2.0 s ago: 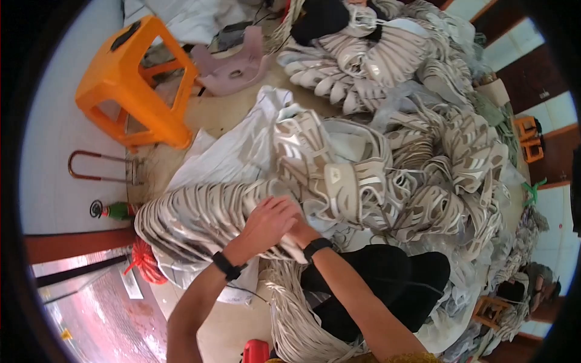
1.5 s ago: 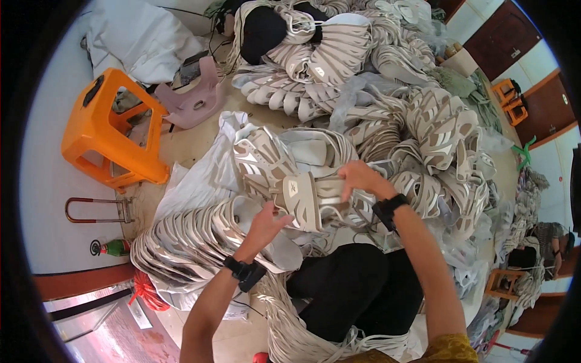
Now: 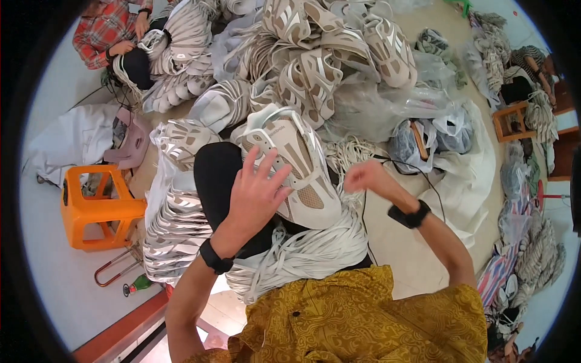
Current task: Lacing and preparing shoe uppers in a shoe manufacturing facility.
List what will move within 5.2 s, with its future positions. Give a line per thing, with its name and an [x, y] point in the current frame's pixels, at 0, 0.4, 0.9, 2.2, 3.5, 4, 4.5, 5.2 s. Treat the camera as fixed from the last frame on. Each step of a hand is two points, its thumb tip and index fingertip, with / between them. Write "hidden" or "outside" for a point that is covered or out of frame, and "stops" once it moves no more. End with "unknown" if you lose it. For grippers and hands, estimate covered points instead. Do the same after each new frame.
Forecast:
beige and white shoe upper: [292, 168] [294, 177] [285, 170] [273, 189] stops
flat off-white shoelace: hidden hidden hidden hidden [421, 188] [384, 175] [378, 130] [307, 183]
left hand: [282, 189]/[287, 167] [265, 200]/[266, 186] [317, 244]/[314, 202] [342, 258]/[346, 238] [333, 265]/[329, 271] [340, 213]/[336, 231] [303, 185]/[306, 198] [279, 206]/[284, 216]
right hand: [347, 186]/[346, 182] [351, 236]/[350, 230] [325, 145]/[322, 130] [378, 237]/[380, 236] [491, 117]/[490, 115] [429, 161]/[419, 161] [448, 110]/[450, 107] [340, 161]/[333, 160]

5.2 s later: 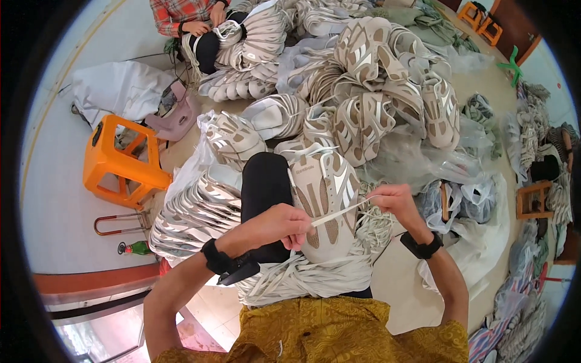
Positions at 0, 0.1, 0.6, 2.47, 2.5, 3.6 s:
flat off-white shoelace: [341, 211] [336, 214] [322, 234] [320, 216] [320, 216] [316, 212]
left hand: [312, 224]/[312, 234] [315, 223]/[318, 229] [325, 230]/[330, 231] [311, 256]/[318, 232] [311, 257]/[319, 233] [309, 220]/[308, 217]
right hand: [375, 201]/[369, 198] [367, 204]/[364, 192] [327, 238]/[323, 229] [331, 212]/[329, 208] [333, 211]/[330, 208] [327, 211]/[323, 205]

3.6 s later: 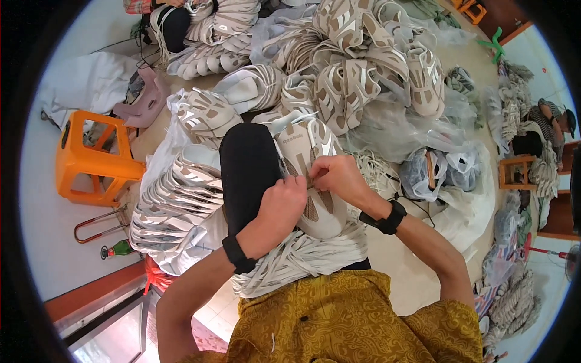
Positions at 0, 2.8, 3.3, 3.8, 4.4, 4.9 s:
flat off-white shoelace: [308, 184] [306, 172] [325, 183] hidden hidden [324, 170]
right hand: [319, 182]/[314, 176] [511, 152]/[510, 142] unknown

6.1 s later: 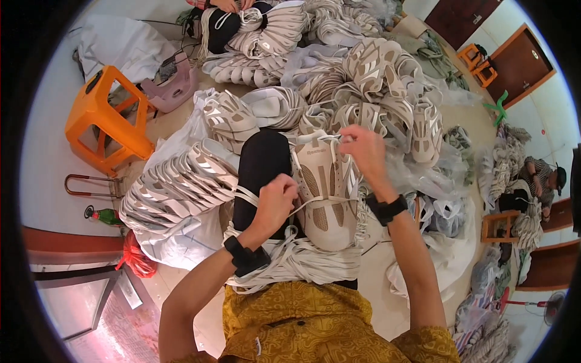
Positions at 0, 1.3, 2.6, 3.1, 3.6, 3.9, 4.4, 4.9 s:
flat off-white shoelace: [325, 200] [327, 201] [325, 203] [311, 199] [307, 196] [306, 197] [307, 200] [307, 203]
left hand: [294, 187]/[295, 188] [311, 191]/[310, 194] [302, 205]/[303, 204] [296, 198]/[297, 193] [295, 199]/[293, 193] [292, 200]/[291, 194] [292, 202]/[294, 194] [293, 205]/[295, 200]
right hand: [341, 146]/[343, 138] [354, 152]/[353, 160] [339, 168]/[341, 157] [318, 192]/[316, 185] [312, 189]/[310, 184] [308, 189]/[304, 186] [311, 197]/[303, 195] [309, 202]/[304, 199]

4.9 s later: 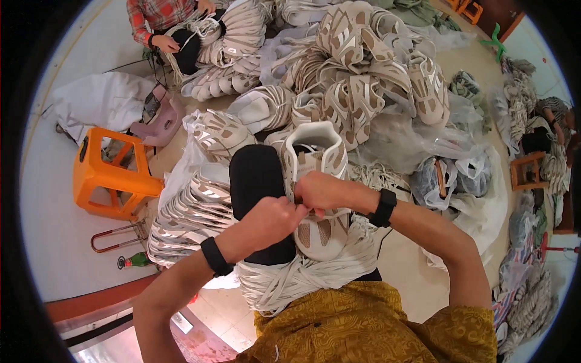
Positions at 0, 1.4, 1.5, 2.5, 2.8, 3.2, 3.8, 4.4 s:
flat off-white shoelace: [309, 212] [327, 217] [328, 216] [329, 206] [326, 202] [325, 208] [319, 207] [327, 202]
left hand: [293, 219]/[294, 214] [326, 198]/[316, 204] [326, 200]/[318, 204] [325, 197]/[330, 203] [322, 193]/[330, 197] [321, 194]/[328, 200] [324, 201]/[322, 206] [326, 184]/[328, 185]
right hand: [311, 209]/[306, 207] [341, 216]/[339, 217] [338, 217]/[338, 216] [337, 212]/[339, 205] [337, 206]/[332, 190] [331, 214]/[331, 205] [339, 207]/[342, 203] [329, 203]/[336, 199]

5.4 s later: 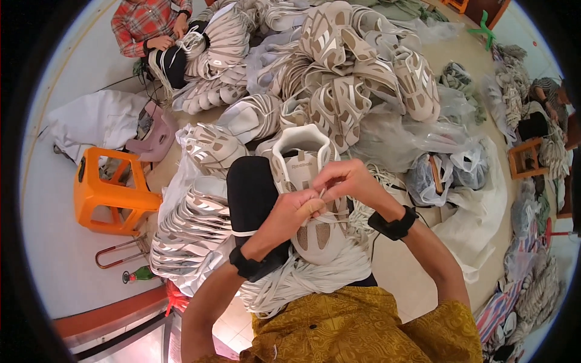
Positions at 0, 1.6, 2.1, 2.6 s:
flat off-white shoelace: [320, 209] hidden [320, 172] [320, 176]
left hand: [317, 200]/[318, 211] [319, 273]/[326, 243] [289, 228]/[289, 215] [287, 216]/[289, 218]

